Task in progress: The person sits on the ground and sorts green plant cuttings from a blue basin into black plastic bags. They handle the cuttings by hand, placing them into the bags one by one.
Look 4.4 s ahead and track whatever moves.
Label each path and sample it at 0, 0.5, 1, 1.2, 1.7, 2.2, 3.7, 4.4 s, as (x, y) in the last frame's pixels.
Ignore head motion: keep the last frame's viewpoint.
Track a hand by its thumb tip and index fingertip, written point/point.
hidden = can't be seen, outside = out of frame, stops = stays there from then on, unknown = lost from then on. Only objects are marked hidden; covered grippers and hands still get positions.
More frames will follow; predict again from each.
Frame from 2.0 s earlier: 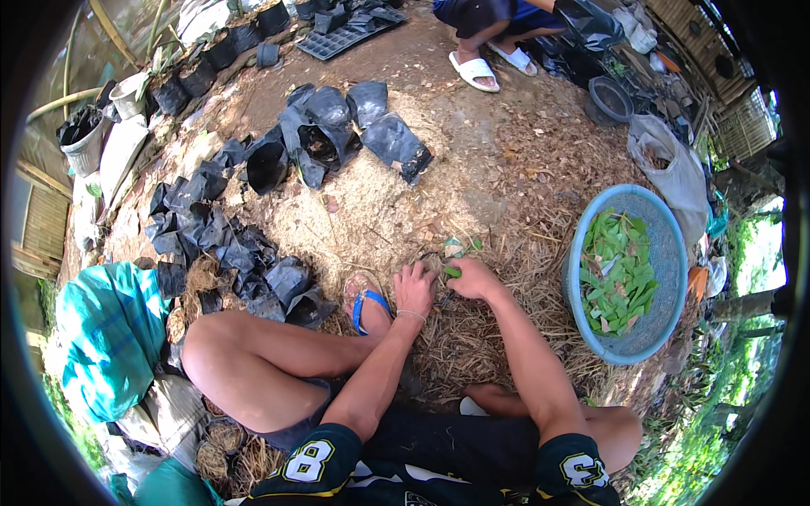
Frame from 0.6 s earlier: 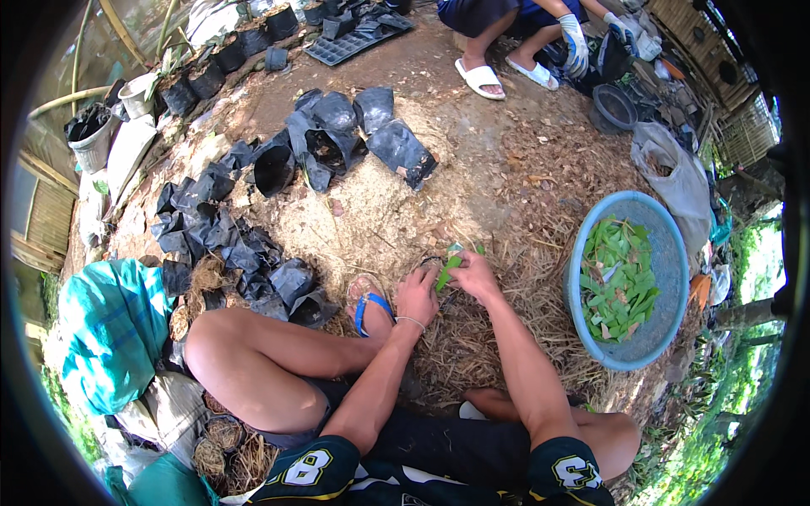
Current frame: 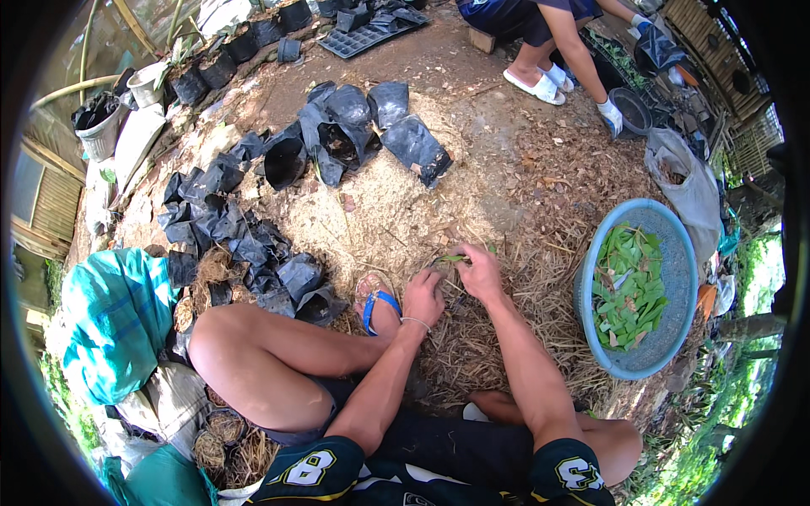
left hand: (435, 288)/(443, 274) (431, 279)/(431, 267) (429, 278)/(430, 269) (425, 279)/(428, 270) (423, 279)/(427, 272) (425, 280)/(426, 274) (437, 273)/(433, 263) (435, 276)/(436, 267)
right hand: (455, 259)/(455, 251) (459, 264)/(455, 259) (436, 279)/(441, 273) (432, 280)/(439, 274) (430, 282)/(441, 278) (433, 281)/(441, 279) (452, 272)/(453, 268) (443, 273)/(445, 269)

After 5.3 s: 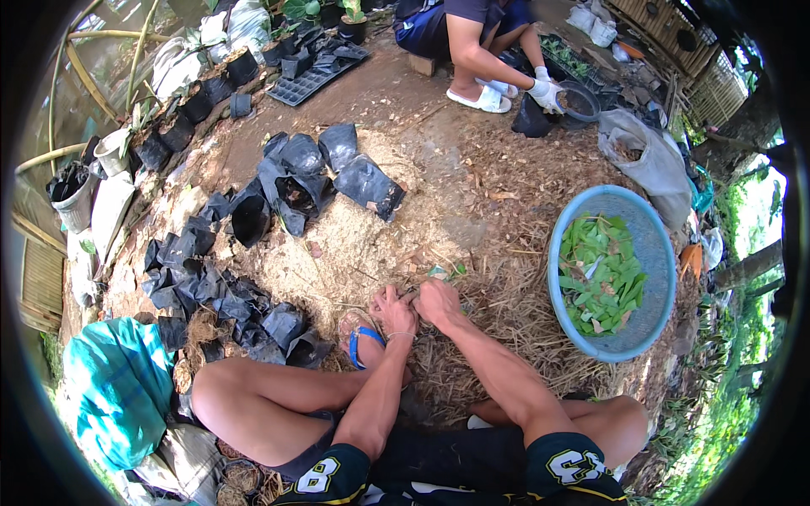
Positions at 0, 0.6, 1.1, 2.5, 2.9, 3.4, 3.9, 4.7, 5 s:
left hand: (413, 301)/(414, 294) (413, 300)/(414, 293) (412, 301)/(411, 294) (418, 303)/(417, 275) (417, 304)/(420, 284) (423, 305)/(421, 290) (398, 300)/(393, 293) (420, 316)/(415, 311) (420, 316)/(418, 313)
right hand: (421, 299)/(425, 295) (416, 302)/(423, 300) (417, 299)/(423, 299) (430, 294)/(427, 283) (431, 295)/(426, 286) (429, 292)/(427, 285) (424, 312)/(426, 301) (437, 303)/(446, 298) (436, 310)/(442, 304)

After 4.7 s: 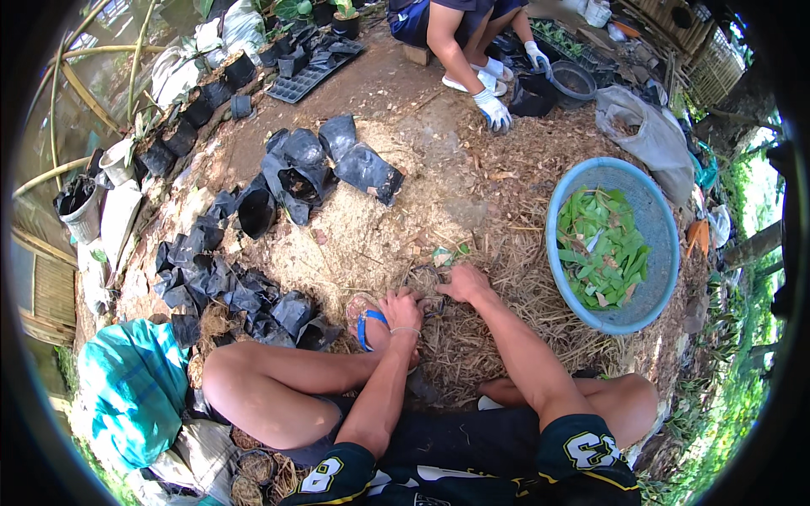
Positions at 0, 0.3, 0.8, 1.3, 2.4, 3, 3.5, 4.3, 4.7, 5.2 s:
left hand: (426, 302)/(421, 297) (426, 302)/(424, 299) (423, 304)/(423, 299) (419, 307)/(423, 299) (418, 304)/(407, 276) (417, 307)/(415, 277) (420, 309)/(415, 273) (421, 310)/(417, 277) (421, 310)/(419, 277) (411, 288)/(403, 271)
right hand: (442, 288)/(451, 283) (442, 295)/(448, 289) (439, 307)/(439, 297) (440, 303)/(437, 298) (428, 289)/(424, 277) (436, 276)/(421, 256) (433, 265)/(426, 253) (444, 278)/(443, 274) (445, 248)/(446, 244) (440, 239)/(433, 237)

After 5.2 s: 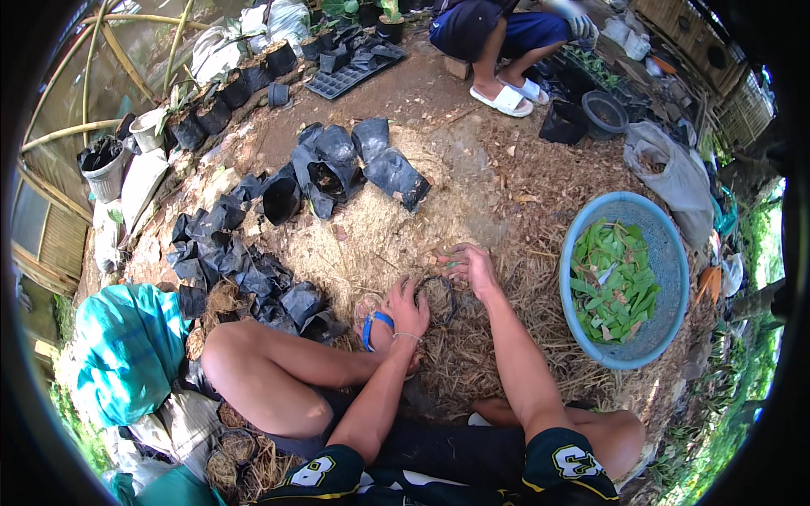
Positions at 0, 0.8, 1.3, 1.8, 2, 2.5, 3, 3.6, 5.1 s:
long green leaf cutting: (453, 264) (444, 273) (450, 265) (447, 269) (447, 268) (431, 258) (385, 267) (390, 280) (440, 274)
left hand: (422, 296)/(417, 278) (422, 294)/(412, 288) (423, 304)/(411, 306) (418, 306)/(412, 311) (412, 300)/(408, 304) (406, 273)/(391, 268) (354, 191)/(357, 191) (373, 226)/(360, 218) (422, 280)/(416, 280)
right hand: (457, 252)/(451, 250) (442, 277)/(438, 268) (451, 271)/(452, 265) (454, 271)/(453, 263) (454, 272)/(453, 264) (429, 261)/(430, 252) (390, 225)/(379, 230) (390, 227)/(377, 254) (452, 279)/(447, 271)

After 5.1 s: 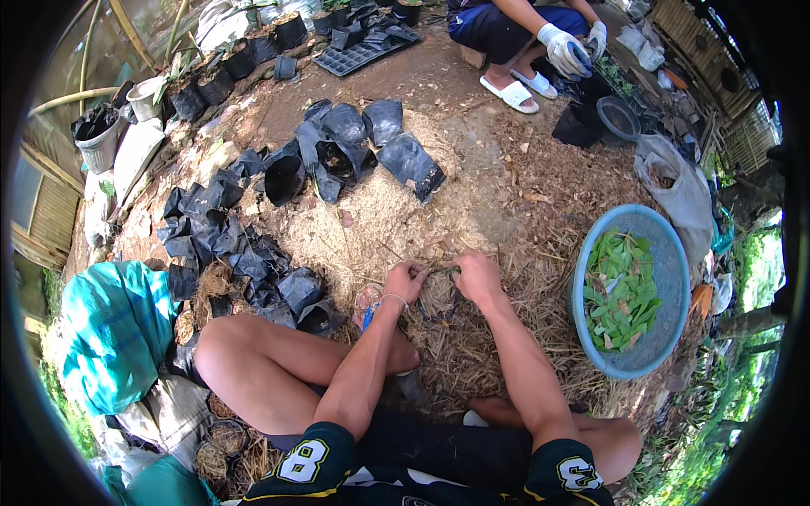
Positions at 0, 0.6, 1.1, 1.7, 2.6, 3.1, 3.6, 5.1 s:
left hand: (426, 273)/(419, 272) (427, 275)/(420, 274) (426, 275)/(421, 275) (376, 215)/(389, 225) (371, 214)/(373, 229) (423, 263)/(415, 263) (423, 280)/(417, 278) (425, 271)/(421, 271)
right hand: (459, 275)/(454, 266) (444, 278)/(442, 269) (442, 280)/(436, 271) (404, 256)/(401, 239) (380, 308)/(396, 316) (444, 280)/(441, 263) (443, 275)/(436, 272) (439, 273)/(433, 267)

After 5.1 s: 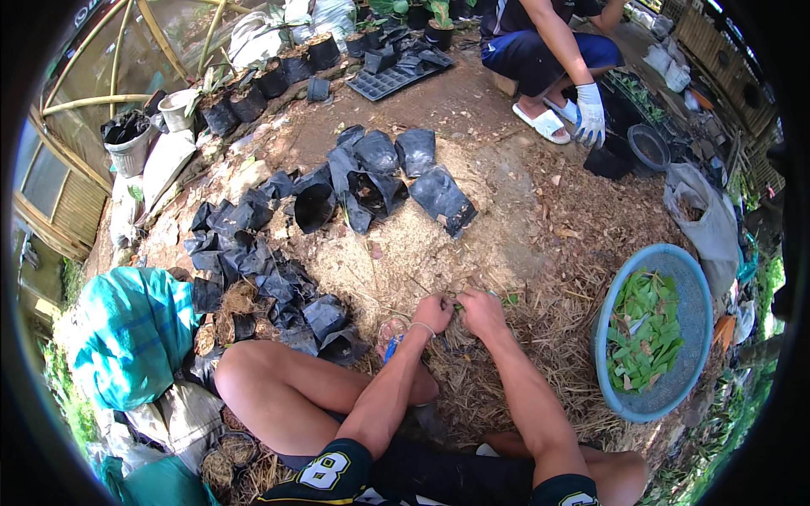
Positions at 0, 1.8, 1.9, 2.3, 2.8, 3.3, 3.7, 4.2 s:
narrow green leaf cutting: hidden hidden hidden hidden hidden (621, 297) (558, 319) (525, 322)
left hand: (451, 304)/(447, 303) (440, 292)/(436, 282) (440, 288)/(435, 276) (511, 302)/(512, 289) (517, 332)/(519, 322) (523, 332)/(523, 324) (540, 328)/(537, 327) (523, 329)/(515, 331)
right hand: (465, 308)/(460, 302) (474, 302)/(470, 285) (477, 297)/(475, 281) (589, 284)/(586, 281) (608, 331)/(606, 323) (627, 305)/(630, 293) (562, 314)/(561, 300) (555, 316)/(555, 304)

